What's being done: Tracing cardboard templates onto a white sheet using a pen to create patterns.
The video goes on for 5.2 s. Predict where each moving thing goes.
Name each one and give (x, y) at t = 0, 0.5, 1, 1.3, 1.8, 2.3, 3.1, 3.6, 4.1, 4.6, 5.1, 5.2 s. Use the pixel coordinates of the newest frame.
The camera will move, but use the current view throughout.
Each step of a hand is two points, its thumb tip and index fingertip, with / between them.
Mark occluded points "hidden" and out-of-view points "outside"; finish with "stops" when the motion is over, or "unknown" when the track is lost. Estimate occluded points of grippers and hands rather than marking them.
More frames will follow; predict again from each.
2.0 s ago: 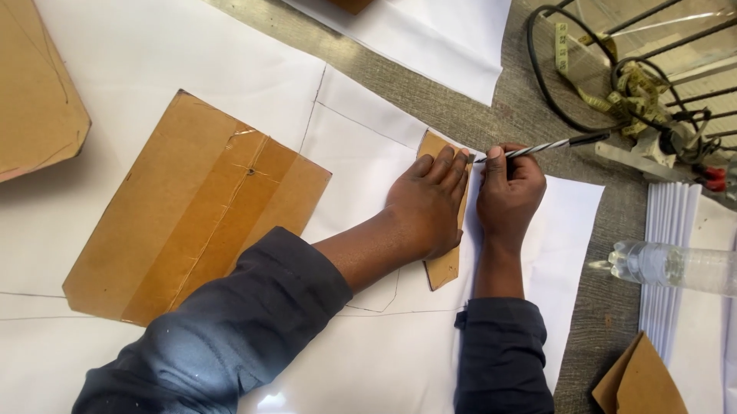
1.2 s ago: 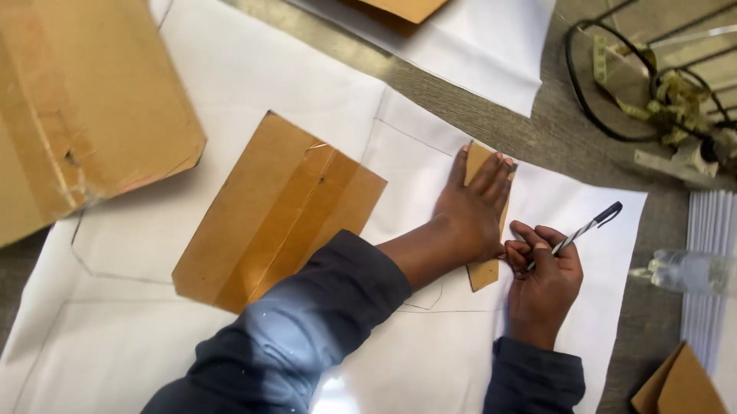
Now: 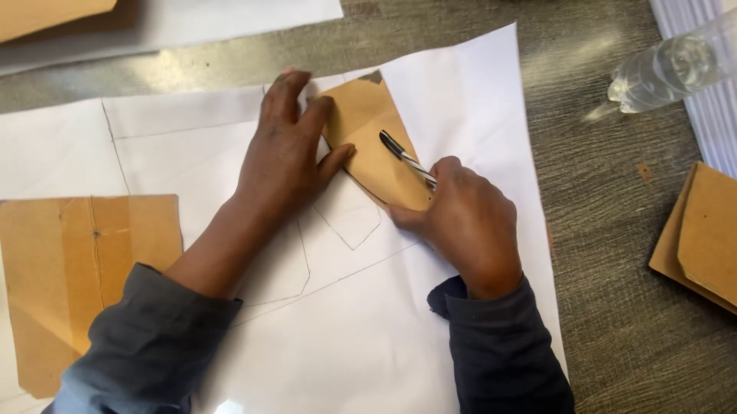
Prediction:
black and white striped pen: (411, 162) (411, 165) (424, 166) (433, 161) (431, 153) (424, 129) (375, 129) (379, 142) (385, 139) (394, 142) (379, 124) (379, 124)
small tapered cardboard template: (375, 144) (376, 156) (395, 161) (399, 158) (395, 154) (394, 153) (381, 153) (382, 155) (385, 149) stops
left hand: (349, 149)/(326, 117) (349, 163)/(338, 121) (358, 180)/(358, 141) (357, 179)/(359, 136) (358, 179)/(355, 130) stops
right hand: (385, 211)/(441, 195) (399, 200)/(435, 188) (430, 188)/(440, 202) (441, 186)/(443, 201) (430, 168)/(438, 175) (431, 148)/(424, 130) (390, 145)/(382, 115) (362, 192)/(386, 122) (374, 184)/(391, 122) (391, 163)/(398, 126) (394, 138)/(385, 118) (392, 140)/(385, 119)

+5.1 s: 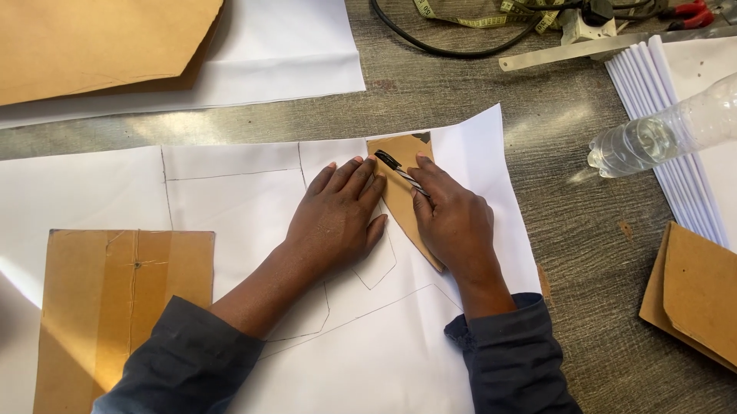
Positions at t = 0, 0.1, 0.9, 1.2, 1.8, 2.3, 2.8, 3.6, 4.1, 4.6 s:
black and white striped pen: (405, 175) (405, 175) (415, 174) (455, 184) (423, 205) (421, 181) (437, 190) (476, 261) (470, 238) (477, 252)
left hand: (383, 216)/(383, 179) (383, 216)/(383, 179) (384, 215)/(383, 179) (380, 210)/(384, 179) (344, 178)/(372, 163) (345, 176)/(367, 168) (351, 185)/(373, 181) (363, 196)/(372, 185) (396, 212)/(401, 193) (438, 239)/(430, 185)
right hand: (418, 188)/(410, 170) (416, 189)/(410, 171) (427, 186)/(426, 180) (419, 190)/(413, 195) (382, 187)/(381, 184) (380, 174)/(376, 172) (387, 190)/(384, 190) (423, 254)/(415, 258) (427, 246)/(423, 251) (418, 255)/(421, 255)

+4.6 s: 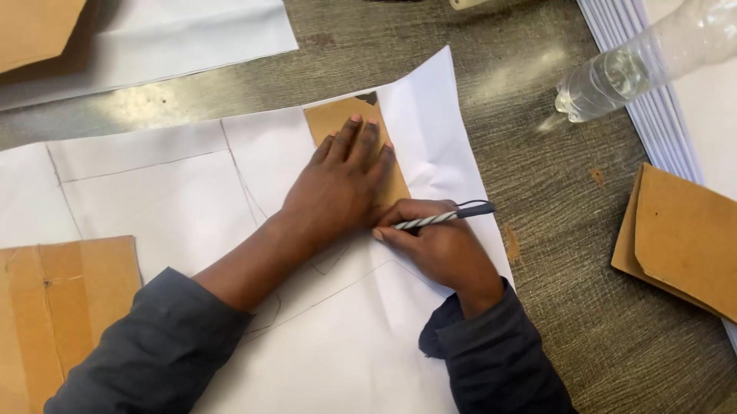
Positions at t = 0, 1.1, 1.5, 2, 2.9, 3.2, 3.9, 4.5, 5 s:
black and white striped pen: (438, 219) (464, 226) (459, 212) (453, 200) (464, 191) (462, 189) (403, 102) (402, 58) (407, 65)
left hand: (400, 207)/(386, 148) (405, 217)/(397, 154) (404, 218)/(396, 159) (403, 221)/(394, 153) (402, 221)/(393, 152) (404, 221)/(380, 140) (394, 223)/(368, 139) stops
right hand: (374, 229)/(378, 228) (411, 237)/(406, 244) (412, 230)/(411, 235) (414, 219)/(423, 231) (420, 206)/(439, 228) (414, 203)/(435, 226) (365, 118)/(368, 139) (359, 76)/(368, 94) (365, 70)/(365, 84)

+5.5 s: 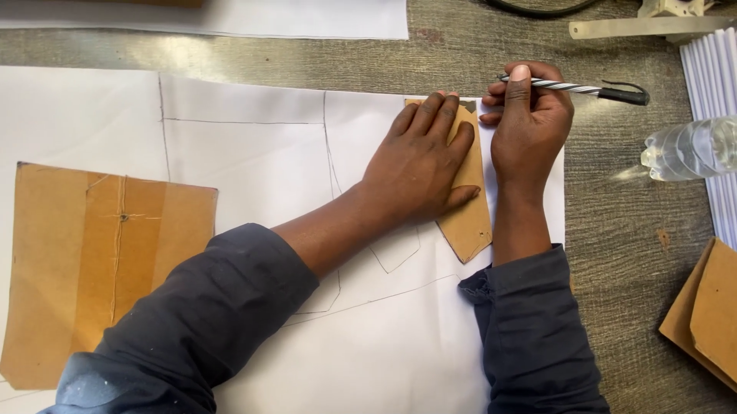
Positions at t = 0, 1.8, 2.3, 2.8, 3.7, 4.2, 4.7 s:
black and white striped pen: (572, 89) hidden hidden hidden (553, 133) (526, 155) (501, 197)
small tapered cardboard template: (455, 178) hidden hidden (502, 61) (502, 40) (494, 70) (418, 158)
taped rectangular cardboard template: (109, 270) (109, 270) (109, 270) (109, 270) (152, 301) (397, 153) (366, 103)
left hand: (477, 190)/(462, 129) (441, 186)/(430, 180) unknown

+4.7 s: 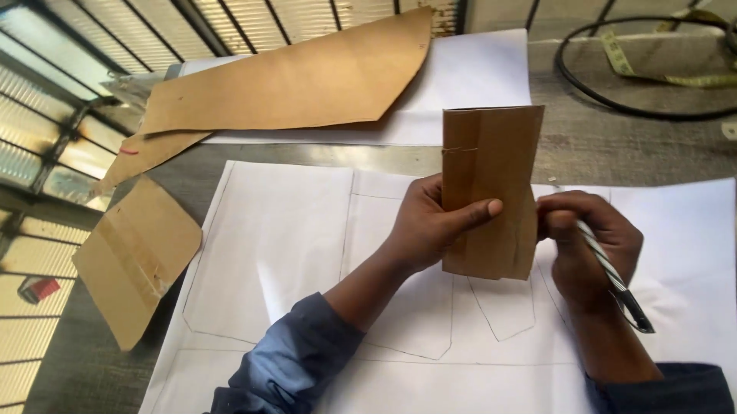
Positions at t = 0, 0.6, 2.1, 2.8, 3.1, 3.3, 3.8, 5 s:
black and white striped pen: (609, 270) (592, 264) (639, 280) (642, 275) (624, 240) (604, 256) (625, 260) (593, 280)
taped rectangular cardboard template: (489, 190) (557, 162) (645, 142) (627, 131) (483, 118) hidden hidden hidden
taped cardboard template with clipped corners: (136, 259) (136, 259) (590, 133) (546, 179) (544, 166) (501, 136) (606, 107) (470, 150)
large folded cardboard sleeve template: (299, 83) (299, 83) (299, 83) (299, 83) (299, 83) (299, 83) (299, 83) (499, 32)
left hand: (496, 208)/(497, 187) (451, 278)/(446, 210) (509, 223)/(518, 189) (510, 237)/(500, 213) (524, 227)/(512, 186) (509, 201)/(498, 174) (351, 151)/(347, 136) (460, 132)/(423, 47)
right hand: (551, 216)/(543, 202) (574, 218)/(577, 213) (611, 194)/(604, 209) (582, 205)/(590, 236) (610, 211)/(613, 177) (551, 217)/(569, 176) (583, 191)/(583, 193) (541, 218)/(537, 206)

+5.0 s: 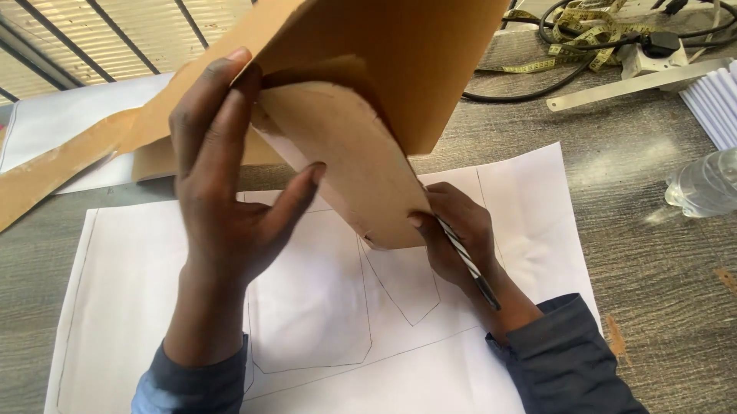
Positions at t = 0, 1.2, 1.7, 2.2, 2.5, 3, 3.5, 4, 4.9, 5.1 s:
black and white striped pen: (466, 260) (518, 220) (501, 215) (523, 216) (487, 236) (499, 227) (498, 228) (491, 231) (490, 238) (491, 239)
taped cardboard template with clipped corners: (346, 161) (440, 223) (422, 232) (421, 217) (397, 199) (370, 163) (367, 171) (357, 168) hidden hidden
large folded cardboard sleeve template: (334, 52) (399, 107) (380, 124) (380, 128) (363, 123) (370, 129) (383, 97) (371, 117) (375, 120) (372, 129)
left hand: (311, 150)/(248, 73) (357, 189)/(355, 204) (393, 218)/(403, 207) (372, 201)/(403, 185) (374, 184)/(368, 177) (327, 160)/(332, 187) (342, 168)/(328, 144) (338, 178)/(326, 164) (371, 189)/(330, 152) (352, 193)/(324, 131)
right hand: (415, 213)/(414, 203) (456, 181)/(462, 179) (450, 183)/(454, 172) (471, 167)/(467, 148) (452, 176)/(441, 181) (466, 173)/(448, 180) (462, 171)/(451, 180) (452, 178)/(441, 184) (446, 187)/(436, 192) (447, 188)/(438, 196)

